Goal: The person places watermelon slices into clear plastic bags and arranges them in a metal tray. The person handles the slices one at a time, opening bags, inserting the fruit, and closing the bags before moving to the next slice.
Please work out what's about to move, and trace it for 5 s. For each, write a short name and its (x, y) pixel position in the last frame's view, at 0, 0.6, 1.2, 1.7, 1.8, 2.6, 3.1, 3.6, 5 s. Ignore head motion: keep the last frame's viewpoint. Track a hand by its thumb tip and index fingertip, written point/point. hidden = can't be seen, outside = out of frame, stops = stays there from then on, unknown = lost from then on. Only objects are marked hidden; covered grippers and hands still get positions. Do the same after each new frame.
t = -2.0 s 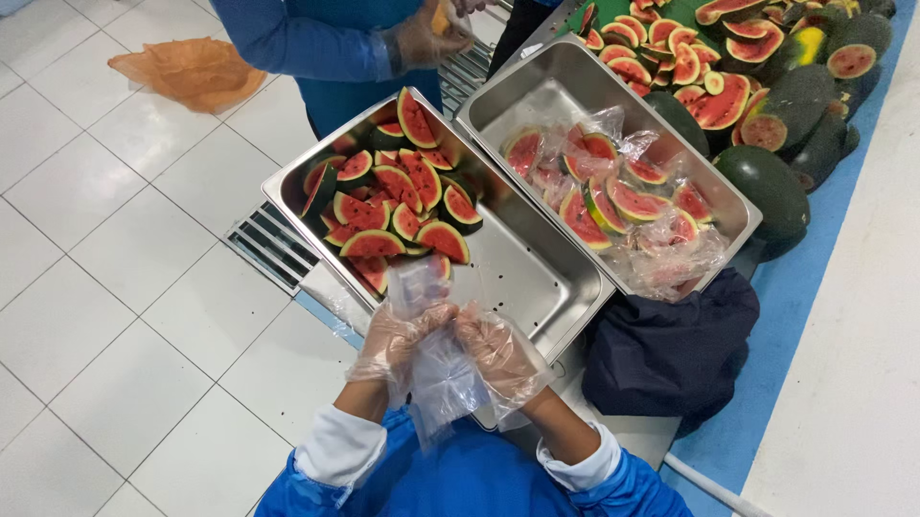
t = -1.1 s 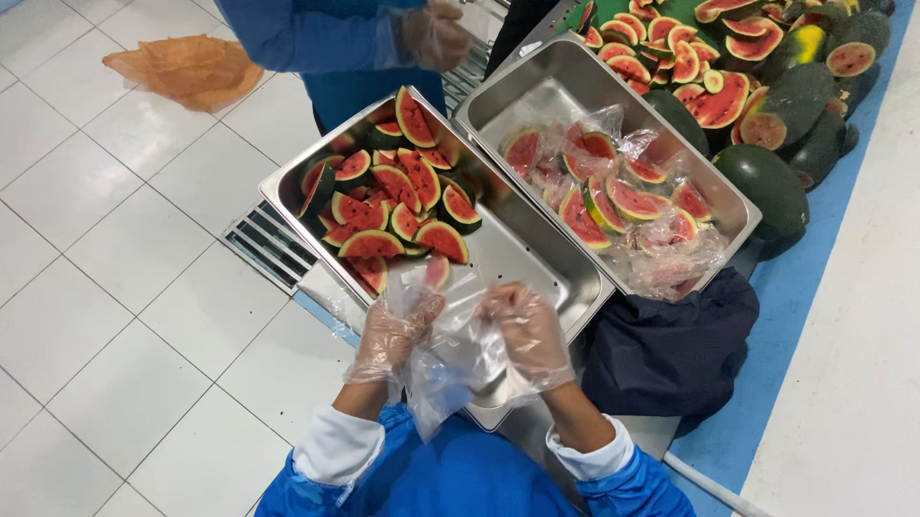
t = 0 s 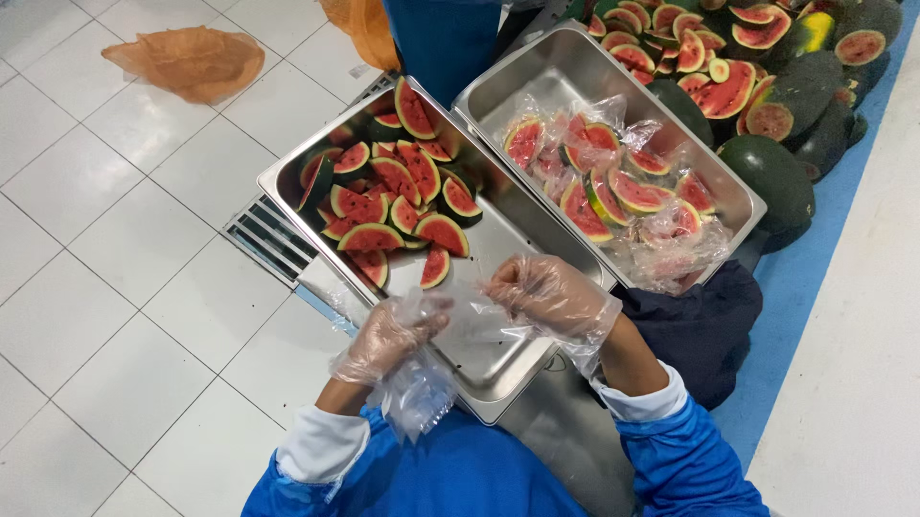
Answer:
bunch of clear plastic bags: (418, 379) (429, 386) (432, 382) (409, 373) (408, 373) (406, 370) (416, 397) (439, 351) (434, 375)
clear plastic bag: (471, 319) (460, 349) (459, 337) (424, 317) (423, 317) (435, 338) (456, 353) (473, 351) (610, 247)
watermelon slice: (443, 231) (443, 231) (443, 231) (430, 227) (432, 227) (465, 292) (443, 304) (459, 306) (604, 251)
left hand: (444, 323)/(447, 309) (450, 328)/(441, 329) (434, 317)/(436, 326) (397, 311)/(399, 322) (397, 313)/(395, 325) (410, 303)/(402, 316) (438, 322)/(441, 319) (450, 340)/(442, 313) (433, 294)/(430, 305)
right hand: (491, 291)/(497, 298) (456, 338)/(465, 330) (469, 311)/(486, 313) (434, 242)/(434, 209) (433, 248)/(440, 219) (487, 289)/(496, 285) (449, 324)/(460, 285) (469, 313)/(477, 293) (617, 227)/(611, 230)

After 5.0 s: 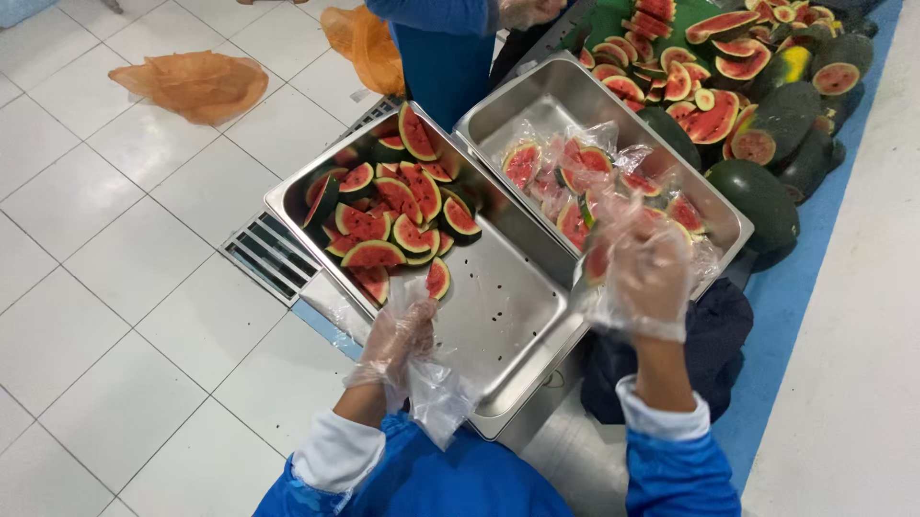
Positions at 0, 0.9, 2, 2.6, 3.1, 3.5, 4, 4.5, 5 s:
bunch of clear plastic bags: (433, 381) (426, 367) (407, 392) (406, 395) (405, 393) (406, 396) (425, 397) (393, 380) (370, 387)
clear plastic bag: (604, 256) (635, 207) stops
watermelon slice: (598, 258) (630, 206) stops
clear plastic bag: hidden (455, 346) (474, 308) (472, 317) (476, 319) (480, 310) (443, 366) (418, 320) (391, 321)
left hand: (433, 301)/(429, 312) (416, 298)/(427, 294) (435, 320)/(433, 347) (432, 341)/(433, 347) (424, 320)/(426, 331) (424, 321)/(431, 331) (443, 334)/(433, 340) (385, 321)/(382, 330) (362, 325)/(356, 341)
right hand: (610, 235)/(605, 238) (474, 344)/(480, 336) (516, 271)/(518, 276) (509, 291)/(512, 283) (518, 286)/(520, 279) (525, 279)/(526, 271) (437, 369)/(437, 352) (427, 304)/(441, 299) (369, 255)/(380, 243)

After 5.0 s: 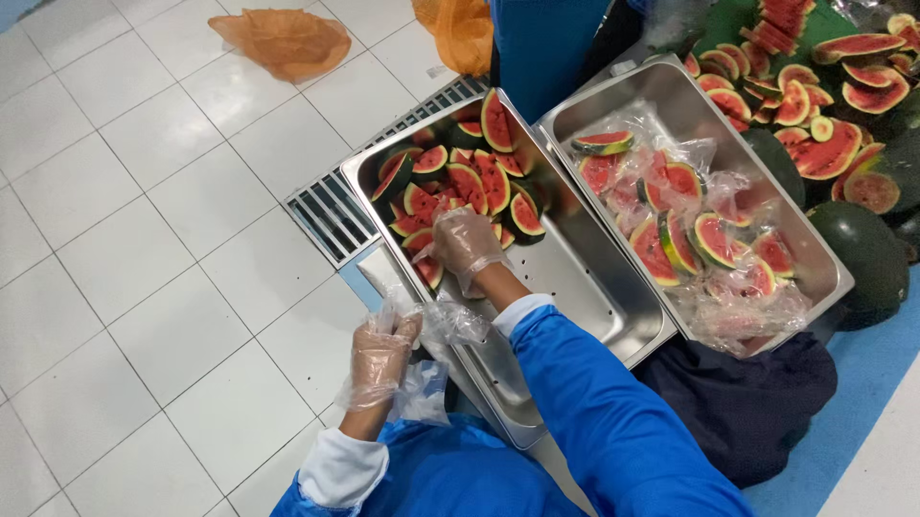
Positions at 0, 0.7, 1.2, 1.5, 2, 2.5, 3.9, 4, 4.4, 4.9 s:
bunch of clear plastic bags: (418, 381) (439, 376) (468, 364) (500, 363) (511, 367) (517, 366) (490, 369) (491, 375) (485, 373) (484, 378)
clear plastic bag: (454, 322) (488, 335) (517, 368) (525, 379) (537, 389) (542, 384) (738, 265) stops
watermelon slice: (434, 247) (517, 286) (517, 329) (523, 341) (530, 370) (541, 370) (738, 268) stops
left hand: (420, 317)/(411, 331) (457, 308)/(448, 316) (504, 327)/(504, 337) (524, 354)/(512, 347) (525, 386)/(511, 361) (521, 372)/(517, 345) (512, 325)/(511, 304) (513, 324)/(508, 306) (504, 311)/(499, 298) (507, 327)/(498, 311)
right hand: (433, 244)/(446, 234) (528, 294)/(537, 262) (504, 343)/(505, 329) (508, 352)/(513, 334) (518, 367)/(512, 349) (540, 355)/(544, 358) (523, 361)/(520, 355) (524, 363)/(515, 360) (507, 365)/(505, 370) (516, 366)/(510, 352)

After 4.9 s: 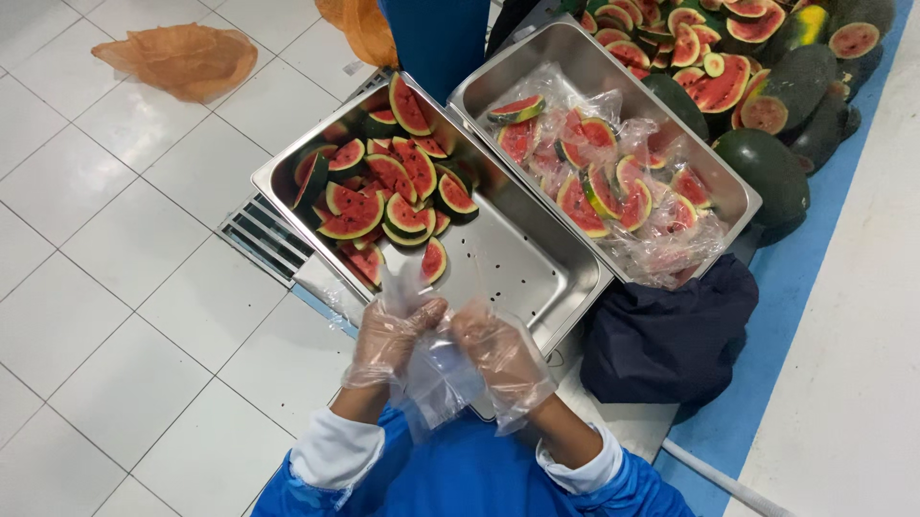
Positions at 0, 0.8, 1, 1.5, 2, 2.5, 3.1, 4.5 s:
bunch of clear plastic bags: (428, 359) (420, 360) (424, 362) (395, 366) (412, 377) (413, 385) (419, 389) (409, 378)
clear plastic bag: hidden hidden (450, 344) (468, 296) (481, 304) (477, 313) (461, 340) (455, 318)
left hand: (442, 306)/(433, 292) (436, 299)/(426, 289) (436, 296)/(439, 296) (401, 279)/(403, 293) (466, 316)/(434, 280) (441, 301)/(439, 335) (446, 312)/(434, 330) (445, 323)/(432, 320)
right hand: (455, 340)/(450, 329) (454, 328)/(447, 320) (442, 317)/(446, 328) (509, 271)/(510, 274) (500, 281)/(510, 289) (502, 294)/(522, 306) (468, 327)/(481, 323) (456, 317)/(468, 318)

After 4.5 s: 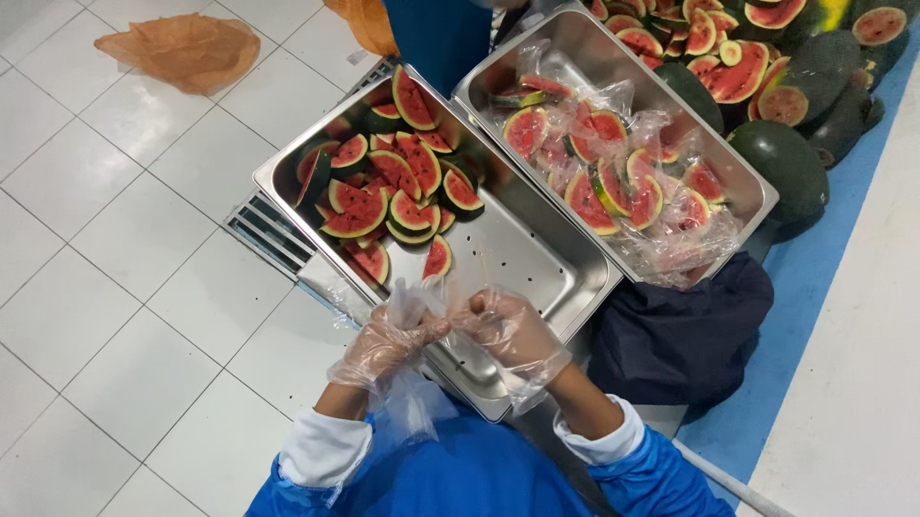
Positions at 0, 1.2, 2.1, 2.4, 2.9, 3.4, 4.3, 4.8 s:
bunch of clear plastic bags: (410, 385) (411, 380) (367, 330) (359, 332) (351, 327) (363, 324) (408, 326) (410, 332)
clear plastic bag: (457, 323) (453, 311) (403, 280) (396, 295) (391, 293) (401, 285) (450, 335) (453, 345)
watermelon slice: (421, 162) (421, 162) (421, 162) (421, 162) (423, 155) (460, 203) (452, 296) (439, 321)
left hand: (446, 328)/(434, 324) (428, 300)/(422, 312) (380, 315)/(379, 318) (367, 324)/(364, 327) (367, 319)/(364, 319) (382, 311)/(375, 318) (429, 315)/(418, 309) (424, 313)/(420, 315)
right hand: (457, 322)/(470, 322) (466, 304)/(468, 314) (452, 198)/(451, 207) (432, 166)/(437, 172) (434, 156)/(431, 163) (491, 186)/(486, 190) (481, 290)/(481, 271) (453, 312)/(449, 299)

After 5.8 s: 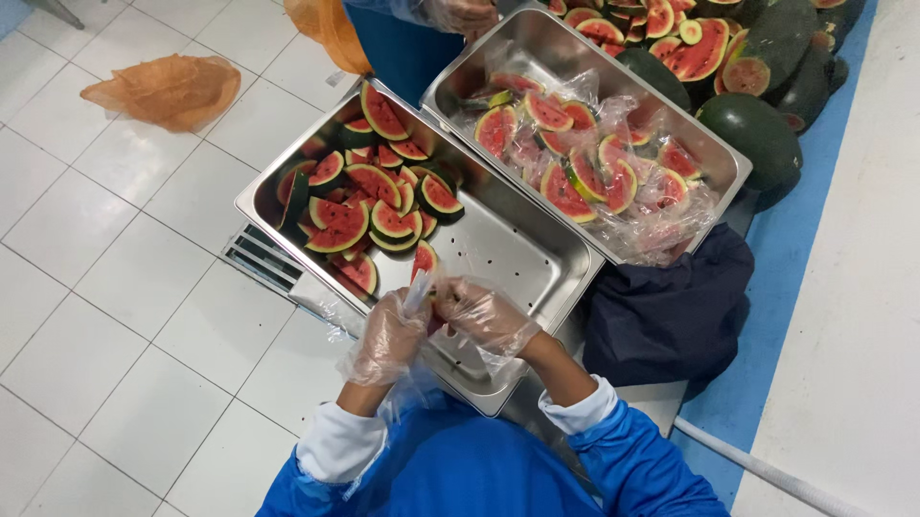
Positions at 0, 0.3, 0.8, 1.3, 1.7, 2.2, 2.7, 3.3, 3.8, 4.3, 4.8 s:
bunch of clear plastic bags: (411, 337) (418, 334) (420, 356) (428, 359) (442, 322) (441, 323) (411, 365) (418, 346) (416, 348) (416, 344) (417, 337)
clear plastic bag: (457, 335) (460, 341) (456, 342) (459, 342) (465, 343) (467, 336) (554, 258) (595, 175) stops
watermelon slice: (436, 313) (443, 315) (448, 315) (459, 324) (467, 331) (466, 324) (549, 258) (592, 175) (601, 179) stops
left hand: (430, 302)/(433, 306) (432, 297)/(430, 302) (439, 304)/(440, 298) (451, 315)/(448, 316) (438, 322)/(429, 297) (436, 326)/(424, 302) (416, 287)/(418, 297) (420, 297)/(423, 282) (421, 289)/(422, 289) (418, 301)/(418, 273) (431, 296)/(424, 283)
right hand: (439, 305)/(436, 308) (444, 317)/(444, 316) (453, 325)/(450, 297) (452, 345)/(453, 336) (482, 355)/(484, 343) (503, 337)/(480, 317) (595, 229)/(601, 224) (577, 162)/(582, 166) (440, 332)/(447, 319) (455, 342)/(443, 333) (432, 287)/(437, 282)

